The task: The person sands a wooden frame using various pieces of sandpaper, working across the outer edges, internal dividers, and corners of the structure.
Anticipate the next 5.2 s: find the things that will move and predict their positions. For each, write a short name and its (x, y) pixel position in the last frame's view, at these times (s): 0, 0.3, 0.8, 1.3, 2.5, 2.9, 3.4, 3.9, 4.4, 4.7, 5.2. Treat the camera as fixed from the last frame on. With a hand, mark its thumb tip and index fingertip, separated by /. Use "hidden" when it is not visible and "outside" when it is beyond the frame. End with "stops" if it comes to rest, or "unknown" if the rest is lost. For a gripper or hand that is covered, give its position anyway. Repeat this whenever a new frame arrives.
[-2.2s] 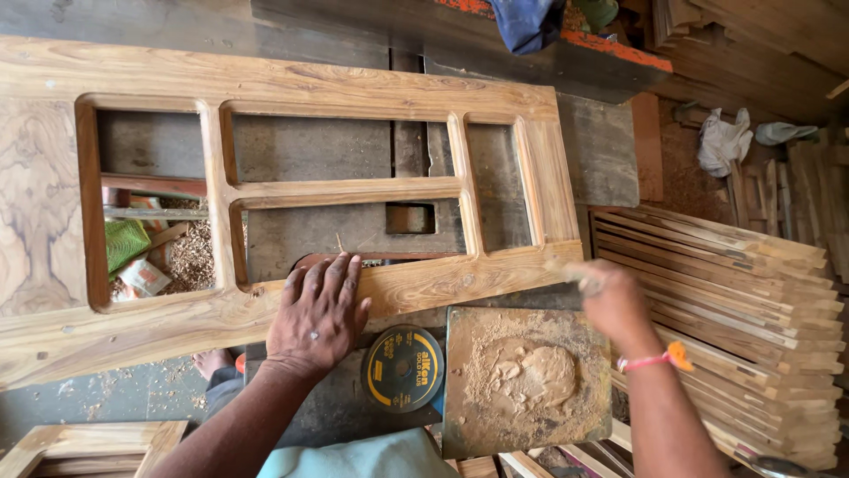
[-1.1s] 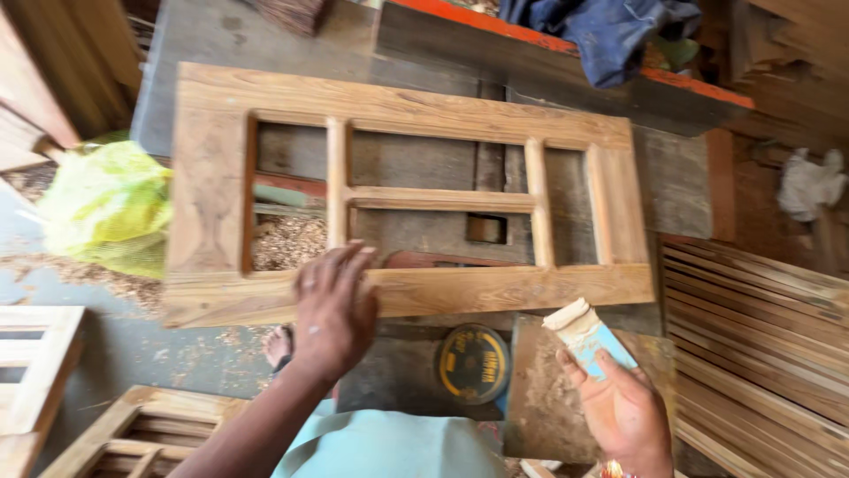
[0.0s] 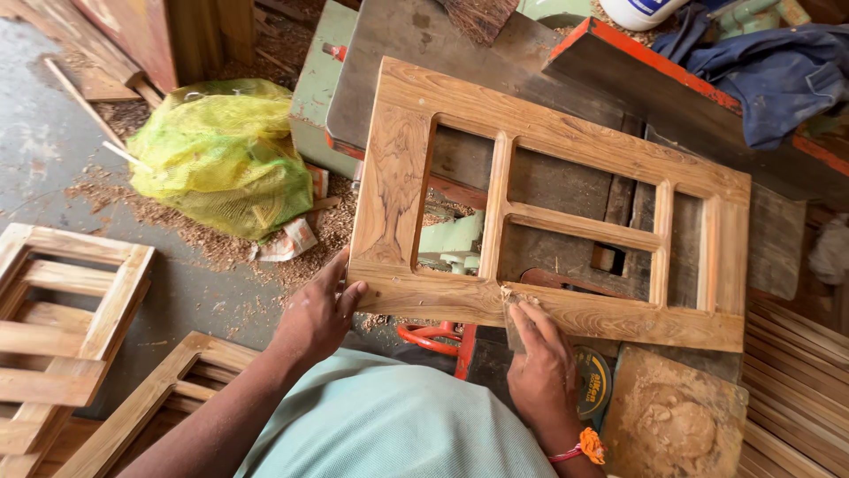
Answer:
light blue putty scraper card: (513, 316) (511, 325) (509, 329) (546, 331) (439, 255) (389, 245) (372, 249) (370, 249) stops
left hand: (360, 283)/(347, 245) (354, 281)/(346, 244) (353, 283)/(339, 246) (361, 291)/(342, 241) (443, 285)/(414, 240) (399, 266)/(372, 250) (381, 274)/(350, 259) (376, 274)/(349, 257) stops
right hand: (527, 349)/(515, 306) (531, 357)/(511, 313) (530, 366)/(508, 316) (542, 344)/(540, 319) (504, 314)/(472, 286) (550, 313)/(536, 283) (513, 321)/(514, 290) (504, 326)/(503, 291) (509, 336)/(509, 301) (497, 326)/(509, 283) (503, 335)/(522, 290)

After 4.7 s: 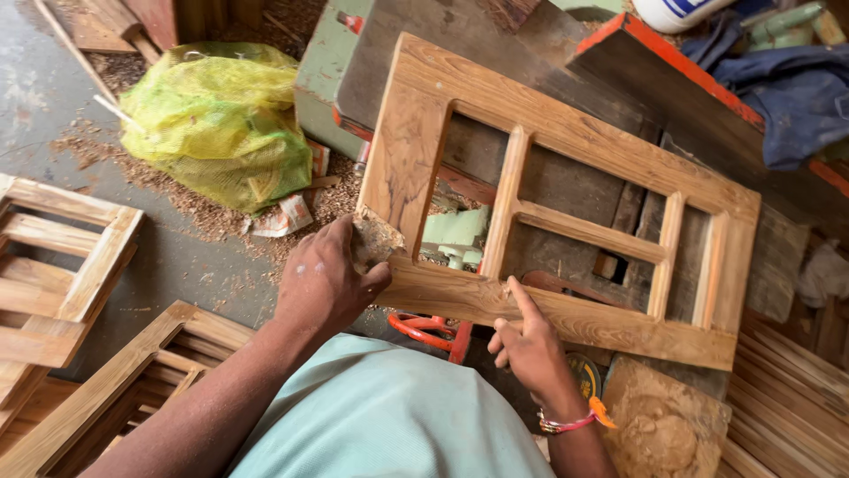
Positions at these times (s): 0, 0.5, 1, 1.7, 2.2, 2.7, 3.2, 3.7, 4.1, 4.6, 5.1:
light blue putty scraper card: (375, 238) (372, 236) (369, 235) (379, 245) (546, 299) (560, 306) (485, 307) (589, 326) (583, 335) (576, 329) (521, 300)
left hand: (379, 263)/(352, 240) (377, 263)/(351, 243) (375, 262)/(348, 243) (390, 272)/(367, 255) (498, 339)/(506, 243) (372, 262)/(355, 202) (364, 279)/(356, 210) (497, 293)/(534, 267) (490, 284)/(523, 269) (472, 275)/(498, 270) (371, 257)/(408, 232)
right hand: (499, 322)/(513, 279) (504, 331)/(525, 287) (487, 345)/(493, 297) (492, 341)/(490, 307) (576, 316)/(560, 293) (565, 306)/(569, 314) (485, 311)/(492, 319) (590, 330)/(585, 328) (588, 338)/(581, 336) (576, 331)/(572, 327) (536, 320)/(531, 285)

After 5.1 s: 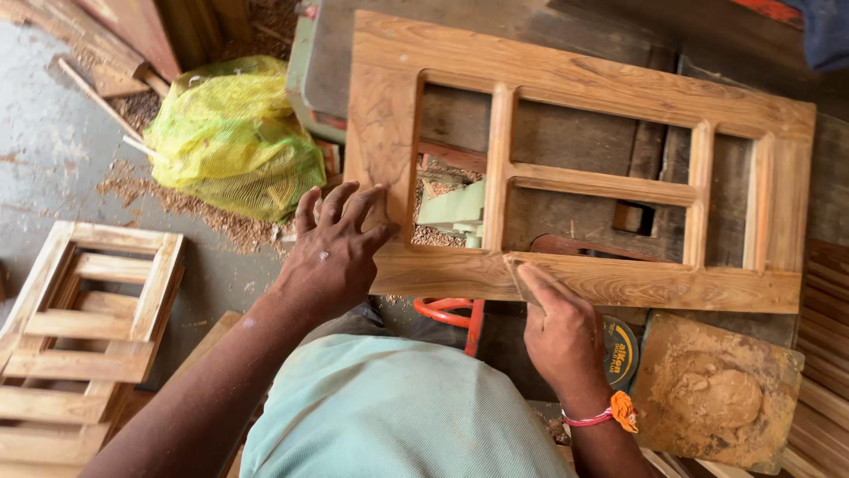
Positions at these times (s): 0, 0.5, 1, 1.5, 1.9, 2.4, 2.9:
light blue putty scraper card: (519, 280) (509, 296) (523, 296) (391, 316) (390, 297) (404, 329) (527, 268)
left hand: (356, 258)/(391, 227) (351, 261)/(385, 228) (303, 259)/(327, 207) (297, 277)/(304, 233) (295, 284)/(299, 238) (304, 275)/(305, 230) (344, 115)/(316, 88)
right hand: (538, 300)/(527, 263) (529, 318)/(512, 279) (526, 302)/(522, 279) (414, 311)/(375, 297) (415, 304)/(377, 285) (437, 325)/(393, 310) (527, 278)/(510, 253)

